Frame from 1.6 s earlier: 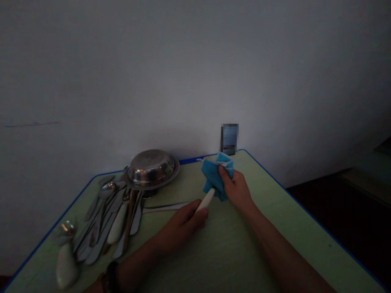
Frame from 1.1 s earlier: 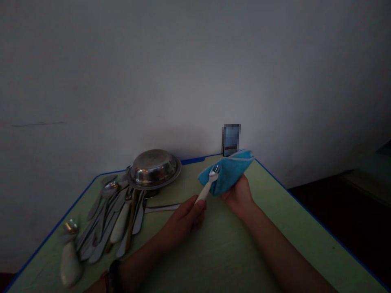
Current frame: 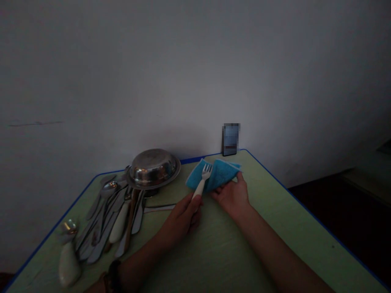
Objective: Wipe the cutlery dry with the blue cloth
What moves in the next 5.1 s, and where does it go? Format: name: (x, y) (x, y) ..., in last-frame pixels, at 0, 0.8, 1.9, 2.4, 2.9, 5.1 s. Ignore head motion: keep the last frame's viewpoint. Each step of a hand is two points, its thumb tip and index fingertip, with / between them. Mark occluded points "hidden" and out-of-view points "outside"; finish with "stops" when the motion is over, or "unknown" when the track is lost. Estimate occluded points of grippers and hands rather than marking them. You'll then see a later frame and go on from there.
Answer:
blue cloth: (217, 174) (210, 177) (209, 181) (208, 180) hidden (225, 170)
white-handled fork: (200, 186) (210, 194) (208, 195) (208, 194) (209, 191) (219, 184)
left hand: (200, 197)/(201, 207) (206, 205)/(204, 216) (207, 205)/(205, 218) (208, 207)/(206, 218) (204, 202)/(206, 213) (205, 200)/(203, 204)
right hand: (236, 170)/(219, 169) (226, 170)/(217, 168) (216, 173)/(217, 189) (214, 174)/(214, 186) unknown

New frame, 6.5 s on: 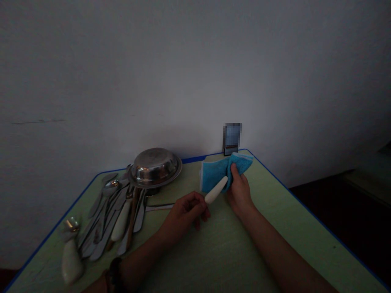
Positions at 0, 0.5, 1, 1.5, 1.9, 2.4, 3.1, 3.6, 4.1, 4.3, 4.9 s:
blue cloth: (225, 171) (222, 172) (208, 172) (207, 172) (213, 168) (222, 165) (206, 177) (204, 177) (215, 175) (215, 175) (201, 177)
white-handled fork: (220, 186) (219, 186) (206, 192) (202, 194) (205, 191) (200, 187) (204, 195) (203, 195) (209, 196) (211, 192) (203, 185)
left hand: (208, 203)/(206, 207) (206, 207)/(205, 210) (203, 197)/(205, 207) (200, 196)/(205, 203) (203, 196)/(206, 206) (200, 193)/(204, 202) (206, 200)/(206, 213) (205, 201)/(205, 213) (204, 208)/(207, 219) (205, 204)/(209, 211) (202, 198)/(201, 210)
right hand: (233, 165)/(226, 167) (231, 165)/(224, 167) (214, 172)/(210, 171) (215, 172)/(209, 177) (217, 171)/(214, 178) (232, 164)/(226, 160) (213, 175)/(213, 186) (209, 177)/(209, 183) (223, 169)/(220, 185) (230, 168)/(218, 174) (212, 174)/(204, 180)

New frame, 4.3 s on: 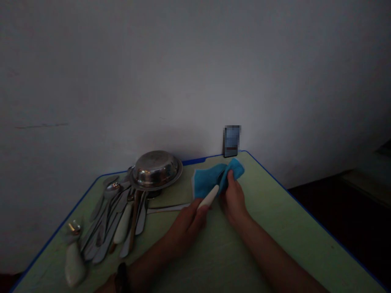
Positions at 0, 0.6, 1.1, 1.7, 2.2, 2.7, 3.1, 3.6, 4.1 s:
blue cloth: (216, 177) (202, 180) (213, 185) (220, 215) (225, 219) (226, 216) (223, 222) (230, 213) (226, 216)
white-handled fork: (212, 195) (204, 188) (216, 176) (205, 201) hidden hidden hidden (209, 200) (203, 199)
left hand: (207, 207)/(211, 213) (204, 201)/(203, 213) (187, 191)/(190, 203) (189, 191)/(192, 197) (197, 196)/(195, 206) (202, 202)/(204, 214) (199, 199)/(202, 208) (190, 193)/(189, 207) (193, 192)/(195, 202)
right hand: (230, 171)/(219, 177) (213, 177)/(206, 182) (217, 176)/(215, 183) (217, 210)/(225, 214) (214, 208)/(226, 214) (212, 204)/(223, 208) (212, 212)/(219, 216) (225, 203)/(228, 207) (213, 203)/(218, 207)

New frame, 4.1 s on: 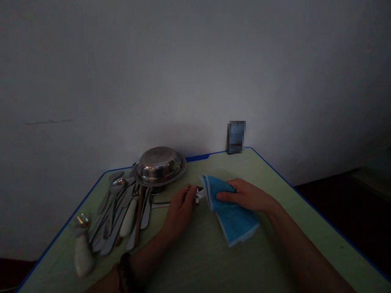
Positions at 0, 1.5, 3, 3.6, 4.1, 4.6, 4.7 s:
blue cloth: (230, 212) (222, 168) (215, 172) (216, 175) (212, 172) (216, 178) (215, 175)
white-handled fork: (206, 195) (204, 190) (214, 189) (214, 190) (208, 188) (213, 195) (212, 191)
left hand: (196, 187)/(198, 198) (204, 191)/(207, 200) (209, 201)/(212, 209) (209, 200)/(210, 211) (202, 197)/(202, 208) (211, 208)/(207, 219) (209, 204)/(208, 214)
right hand: (217, 198)/(222, 203) (237, 159)/(222, 159) (221, 170)/(217, 171) (220, 170)/(218, 177) (218, 175)/(215, 173) (221, 169)/(228, 185) (221, 170)/(222, 182)

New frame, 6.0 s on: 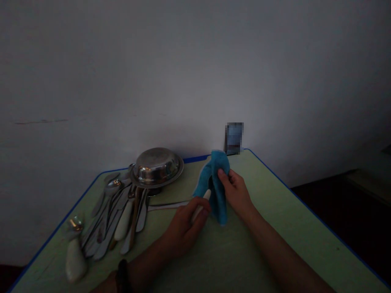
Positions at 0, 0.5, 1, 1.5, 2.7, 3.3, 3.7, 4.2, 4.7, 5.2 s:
blue cloth: (215, 183) (211, 181) (227, 171) (216, 180) (220, 179) (224, 177) (217, 179) (222, 184) (217, 175) (169, 139)
white-handled fork: (206, 195) (206, 194) (218, 187) (212, 191) (213, 198) (214, 187) (211, 188) (216, 197) (214, 192) (171, 161)
left hand: (206, 211)/(210, 213) (205, 209)/(209, 211) (208, 204)/(206, 215) (206, 204)/(208, 214) (213, 216)/(211, 227) (204, 203)/(206, 217) (206, 204)/(207, 216) (214, 215)/(211, 228) (203, 201)/(198, 217) (119, 117)/(125, 122)
right hand: (219, 171)/(215, 177) (214, 178)/(212, 173) (235, 166)/(230, 166) (221, 172)/(218, 172) (225, 169)/(227, 183) (239, 162)/(225, 163) (227, 166)/(219, 171) (223, 170)/(223, 184) (218, 163)/(217, 176) (160, 119)/(161, 140)

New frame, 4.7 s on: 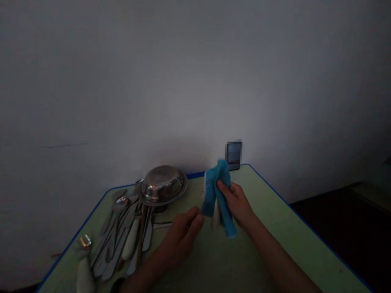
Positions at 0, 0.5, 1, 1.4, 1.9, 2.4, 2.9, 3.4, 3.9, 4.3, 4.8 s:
blue cloth: (219, 192) (179, 166) (175, 184) (189, 190) (189, 187) (194, 183) (187, 186) (193, 206) (202, 194) (197, 199) (207, 197)
white-handled fork: (216, 208) (181, 185) (175, 199) (188, 206) (182, 194) (183, 196) (174, 182) (175, 185) (174, 183) (178, 188) (187, 172)
left hand: (207, 217)/(202, 233) (144, 153)/(145, 154) (157, 163)/(158, 166) (173, 163)/(168, 169) (173, 155)/(171, 163) (175, 161)/(174, 171) (172, 155)/(167, 160) (177, 151)/(172, 156) (174, 148)/(170, 153) (178, 150)/(174, 156) (184, 163)/(179, 172)
right hand: (219, 181)/(218, 193) (173, 151)/(172, 166) (165, 170)/(172, 184) (176, 172)/(189, 186) (183, 163)/(182, 177) (189, 160)/(188, 173) (189, 159)/(184, 177) (182, 170)/(179, 170) (189, 176)/(179, 173) (182, 183)/(174, 178) (187, 177)/(185, 182)

